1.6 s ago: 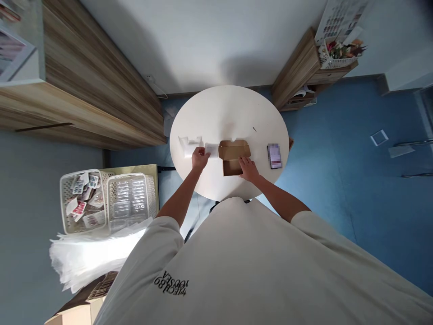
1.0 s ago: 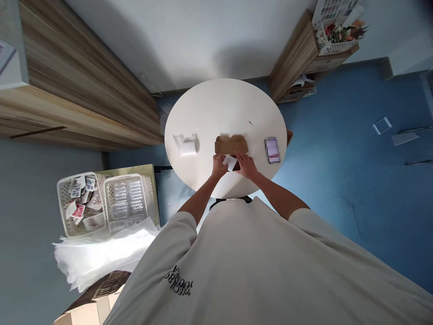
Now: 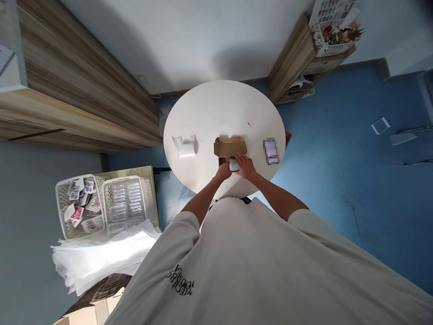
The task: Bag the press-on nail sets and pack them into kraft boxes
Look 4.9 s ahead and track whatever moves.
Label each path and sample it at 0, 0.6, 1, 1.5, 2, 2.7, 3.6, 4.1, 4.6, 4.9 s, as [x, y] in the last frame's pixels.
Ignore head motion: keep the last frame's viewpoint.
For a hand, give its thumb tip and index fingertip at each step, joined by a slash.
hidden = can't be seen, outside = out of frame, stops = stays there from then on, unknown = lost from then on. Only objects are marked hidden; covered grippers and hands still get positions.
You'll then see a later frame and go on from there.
nail set in white foam bag: [185, 146] [185, 146] [189, 148] [204, 151] [230, 161] [231, 164] [234, 165] [232, 165] [232, 165] [230, 159]
left hand: [232, 171]/[234, 169] [185, 151]/[179, 150] [190, 152]/[183, 150] [201, 155]/[199, 152] [226, 162]/[228, 154] [222, 171]/[229, 164] [229, 170]/[234, 161] [215, 151]/[213, 145] [214, 143]/[219, 151] [220, 143]/[220, 146]
right hand: [236, 172]/[234, 156] [237, 172]/[235, 156] [236, 172]/[234, 155] [236, 172]/[234, 157] [236, 172]/[235, 157] [237, 172]/[234, 158] [236, 172]/[234, 157] [239, 161]/[241, 150] unknown

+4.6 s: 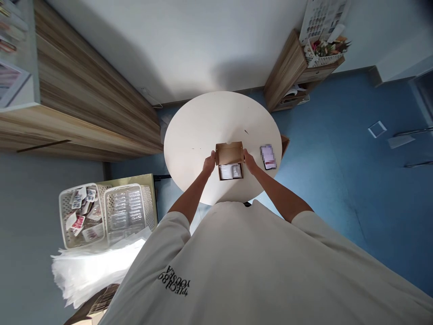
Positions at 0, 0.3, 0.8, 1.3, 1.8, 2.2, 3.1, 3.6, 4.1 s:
left hand: [213, 150]/[218, 158] [218, 150]/[219, 153] [221, 170]/[216, 154] [219, 169]/[216, 157] [220, 181]/[220, 167] [219, 177]/[219, 167] [218, 175]/[218, 164] [218, 167]/[217, 166] [218, 168]/[217, 167]

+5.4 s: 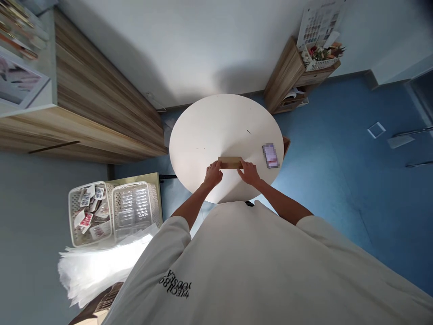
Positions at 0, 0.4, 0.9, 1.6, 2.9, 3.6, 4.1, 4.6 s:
kraft cardboard mailer box: [231, 162] [230, 166] [233, 166] [271, 149] hidden hidden hidden hidden
left hand: [220, 172]/[222, 161] [220, 182]/[222, 169] [225, 181]/[225, 169] [263, 166]/[263, 155] [295, 158]/[295, 151] [261, 172]/[258, 161] [214, 209]/[210, 197] [181, 216]/[178, 205]
right hand: [238, 170]/[240, 160] [240, 176]/[239, 167] [241, 176]/[241, 168] [278, 161]/[278, 153] [311, 160]/[306, 155] [276, 163]/[271, 158] [227, 194]/[222, 191] [196, 197]/[191, 196]

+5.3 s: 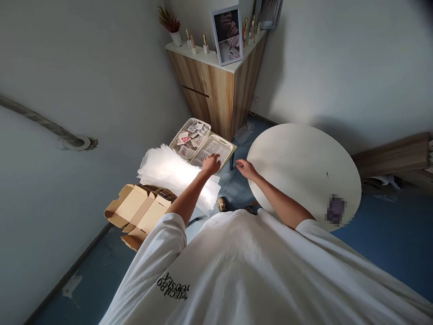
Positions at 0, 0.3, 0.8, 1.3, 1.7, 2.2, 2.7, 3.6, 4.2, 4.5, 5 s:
clear plastic hinged case: hidden hidden [212, 158] [218, 149] [244, 155] [284, 181] [287, 194] [290, 188] stops
left hand: [219, 161]/[221, 156] [209, 156]/[211, 150] [211, 160]/[209, 152] [219, 155]/[216, 144] [245, 162]/[246, 147] [279, 189]/[283, 176] [287, 200]/[287, 190] [293, 187]/[287, 182] [290, 192]/[283, 180] [284, 195]/[282, 183] [281, 192]/[281, 185]
right hand: [238, 165]/[234, 162] [225, 161]/[222, 158] [218, 159]/[215, 157] [220, 154]/[219, 154] [248, 154]/[247, 158] [289, 185]/[288, 179] [290, 197]/[289, 192] [297, 190]/[291, 188] [300, 190]/[293, 186] [299, 188]/[296, 183] [298, 194]/[294, 188]

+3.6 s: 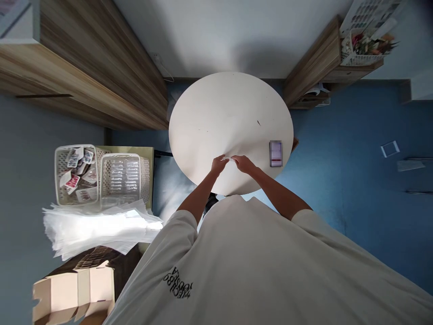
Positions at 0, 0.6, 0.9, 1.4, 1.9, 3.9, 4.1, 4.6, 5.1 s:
press-on nail set card: hidden hidden hidden hidden hidden outside [12, 201] [147, 175] [221, 164]
left hand: [230, 160]/[225, 155] [230, 166]/[221, 155] [226, 171]/[221, 159] [223, 170]/[220, 161] [203, 165]/[203, 158] [75, 182]/[75, 178] [96, 173]/[96, 169] [172, 156]/[173, 153] [218, 161]/[216, 157]
right hand: [234, 160]/[230, 160] [237, 158]/[232, 157] [236, 156]/[234, 151] [238, 162]/[234, 157] [218, 158]/[210, 157] [106, 176]/[97, 171] [110, 170]/[99, 159] [182, 156]/[183, 158] [230, 158]/[228, 160]

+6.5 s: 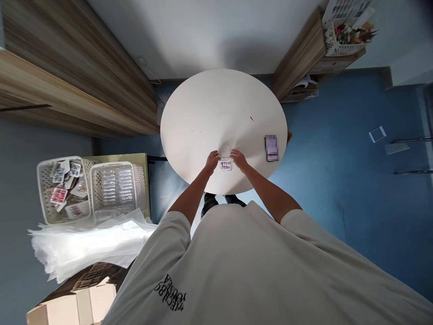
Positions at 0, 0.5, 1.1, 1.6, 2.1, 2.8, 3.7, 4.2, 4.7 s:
press-on nail set card: [225, 165] [225, 165] [226, 155] [226, 154] [225, 156] [226, 152] stops
left hand: [220, 159]/[218, 151] [221, 155]/[220, 146] [216, 165]/[219, 156] [215, 173]/[223, 162] [218, 169]/[222, 157] [173, 189]/[171, 176] [114, 239]/[119, 222] [113, 245]/[114, 229] [105, 246]/[96, 232]
right hand: [230, 156]/[229, 150] [228, 152]/[231, 143] [230, 164]/[228, 155] [233, 172]/[228, 161] [232, 170]/[226, 160] [187, 180]/[179, 176] [124, 233]/[115, 228] [127, 236]/[121, 230] [123, 246]/[117, 247]

